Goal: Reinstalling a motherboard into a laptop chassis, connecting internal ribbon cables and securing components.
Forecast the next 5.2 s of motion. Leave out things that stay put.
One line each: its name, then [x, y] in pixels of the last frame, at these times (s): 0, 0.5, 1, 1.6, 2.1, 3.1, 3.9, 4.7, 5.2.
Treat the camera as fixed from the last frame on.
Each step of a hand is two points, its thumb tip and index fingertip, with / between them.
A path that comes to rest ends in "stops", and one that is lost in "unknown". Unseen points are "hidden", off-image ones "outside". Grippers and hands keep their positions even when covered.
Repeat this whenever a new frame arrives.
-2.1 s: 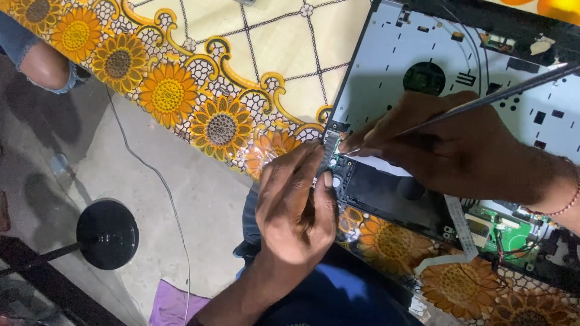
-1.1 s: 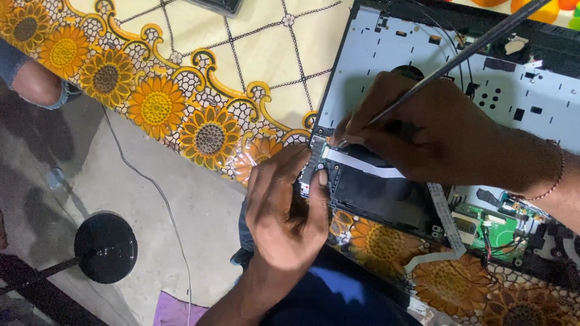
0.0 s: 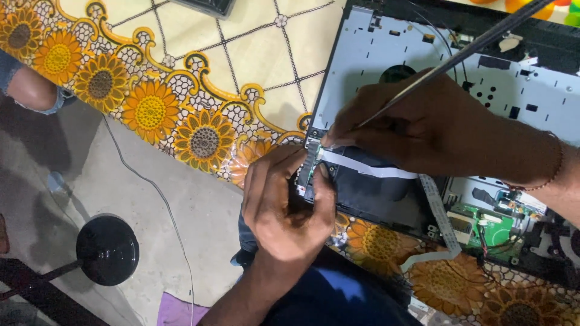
long screwdriver with red handle: [476, 45] [461, 45] [477, 54] [485, 52] [471, 48] [474, 42] [465, 60] [486, 45] outside
open laptop chassis: [476, 140] [481, 145] [481, 146] [487, 153] [487, 153] [483, 141] [485, 150] [489, 148] [494, 159]
left hand: [316, 169]/[308, 156] [314, 184]/[305, 157] [315, 184]/[305, 158] [314, 191]/[308, 164] [321, 177]/[312, 167] [319, 174]/[302, 161] [320, 193]/[310, 165] [319, 189]/[313, 165] [314, 197]/[304, 166]
right hand: [353, 144]/[332, 145] [346, 152]/[334, 156] [346, 161]/[328, 158] [364, 161]/[343, 153] [354, 156]/[342, 151] [345, 145]/[334, 149] [349, 158]/[336, 160] [346, 159]/[332, 166] [483, 36]/[435, 28]

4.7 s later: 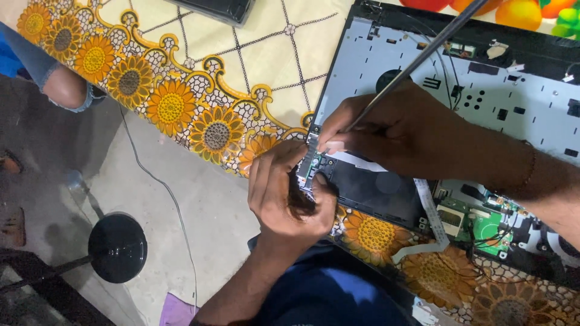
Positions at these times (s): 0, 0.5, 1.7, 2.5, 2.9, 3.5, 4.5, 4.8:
long screwdriver with red handle: [440, 40] outside outside outside stops
open laptop chassis: [471, 143] [473, 152] [455, 149] stops
left hand: [312, 173]/[308, 151] [308, 181]/[299, 151] [265, 148]/[272, 133] [269, 138]/[269, 128] [274, 139]/[276, 128] [263, 184]/[273, 167] [273, 134]/[298, 117] [269, 133]/[297, 122]
right hand: [335, 143]/[325, 153] [436, 33]/[402, 28] outside [411, 231]/[435, 226] [408, 249]/[445, 248] [352, 264]/[376, 255] [414, 309]/[440, 304] [385, 199]/[409, 176]

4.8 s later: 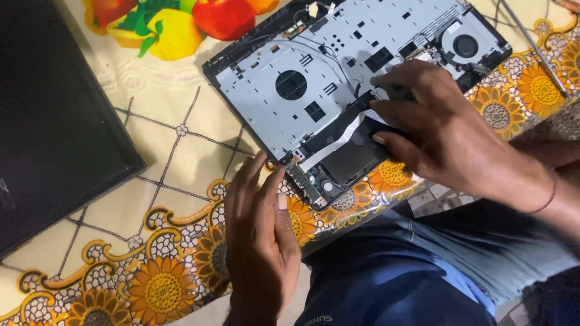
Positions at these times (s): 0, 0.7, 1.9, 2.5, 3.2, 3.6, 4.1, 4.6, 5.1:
open laptop chassis: [360, 79] [360, 79] [360, 79] [360, 79] [360, 79] [360, 79] [373, 70] [368, 84] [359, 77]
left hand: [274, 199]/[282, 168] [289, 214]/[288, 168] [321, 137]/[313, 119] [313, 150]/[329, 119] [336, 181]/[329, 142] [344, 161]/[334, 127] [247, 87]/[228, 62] [238, 86]/[231, 71] [221, 82]/[221, 75]
right hand: [381, 141]/[374, 114] [441, 132]/[414, 99] [404, 156]/[354, 130] [393, 163]/[350, 143] [409, 173]/[364, 160] [424, 77]/[404, 71] outside outside outside/[459, 14]

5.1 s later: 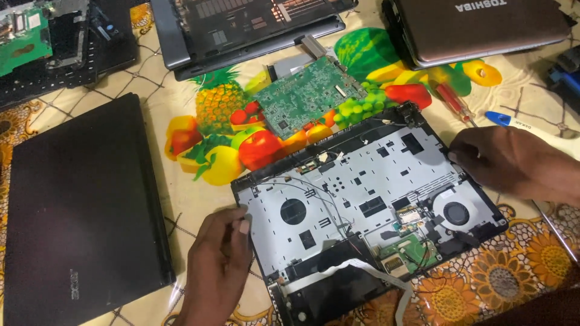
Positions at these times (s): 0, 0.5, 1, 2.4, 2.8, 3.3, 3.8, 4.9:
green motherboard with copper heat pipe: [307, 96] [307, 96] [308, 96] [440, 90] [430, 129] [421, 130] [369, 162] [376, 174]
open laptop chassis: [365, 213] [360, 210] [356, 222] stops
left hand: [242, 227]/[246, 212] [250, 232]/[242, 206] [260, 242]/[255, 219] [272, 253]/[268, 232] [330, 316]/[333, 289] [345, 185]/[333, 149] [357, 175]/[352, 168] [349, 200]/[323, 180]
right hand: [455, 157]/[458, 175] [448, 148]/[443, 159] [345, 113]/[341, 83] [501, 96]/[515, 117] [516, 172]/[483, 151] [533, 156]/[510, 126] [486, 127]/[475, 102] [488, 225]/[489, 222]

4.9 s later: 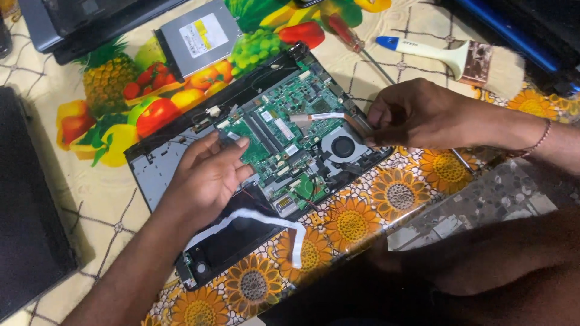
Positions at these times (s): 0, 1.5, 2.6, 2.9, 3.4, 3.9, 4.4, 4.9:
green motherboard with copper heat pipe: [288, 122] [280, 96] [277, 97] [270, 95] [267, 93] [263, 102] [232, 91] [238, 94]
left hand: [241, 148]/[217, 134] [232, 141]/[199, 97] [231, 139]/[191, 94] [227, 135]/[193, 96] [228, 132]/[193, 96] [213, 120]/[202, 129] [190, 117]/[180, 121] [193, 123]/[173, 99]
right hand: [372, 142]/[374, 140] [370, 137]/[385, 126] [374, 128]/[377, 114] [365, 124]/[367, 113] [372, 113]/[366, 106] [361, 116]/[356, 112] [324, 164]/[285, 141] [311, 179]/[267, 156]

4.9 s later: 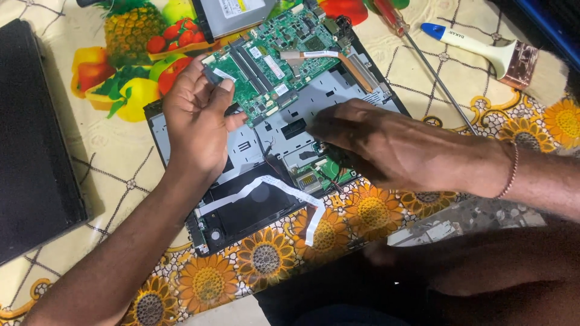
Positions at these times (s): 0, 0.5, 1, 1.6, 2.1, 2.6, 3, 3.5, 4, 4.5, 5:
green motherboard with copper heat pipe: [276, 60] [277, 66] [277, 65] [279, 67] [279, 67] [279, 66] [280, 69] [281, 68] [283, 72] [284, 72] [293, 77]
left hand: [227, 83]/[207, 55] [229, 85]/[203, 59] [230, 85]/[202, 60] [231, 86]/[205, 61] [232, 87]/[206, 62] [232, 86]/[205, 63] [235, 89]/[207, 63] [234, 89]/[205, 63] [236, 93]/[206, 66] [238, 95]/[211, 66] [243, 99]/[215, 64]
right hand: [344, 157]/[304, 127] [354, 143]/[310, 132] [359, 154]/[319, 113] [355, 139]/[313, 117] [372, 154]/[325, 134] [368, 154]/[336, 141] [346, 157]/[320, 143] [348, 157]/[319, 137] [350, 161]/[315, 144] [356, 151]/[317, 124] [366, 138]/[351, 131]

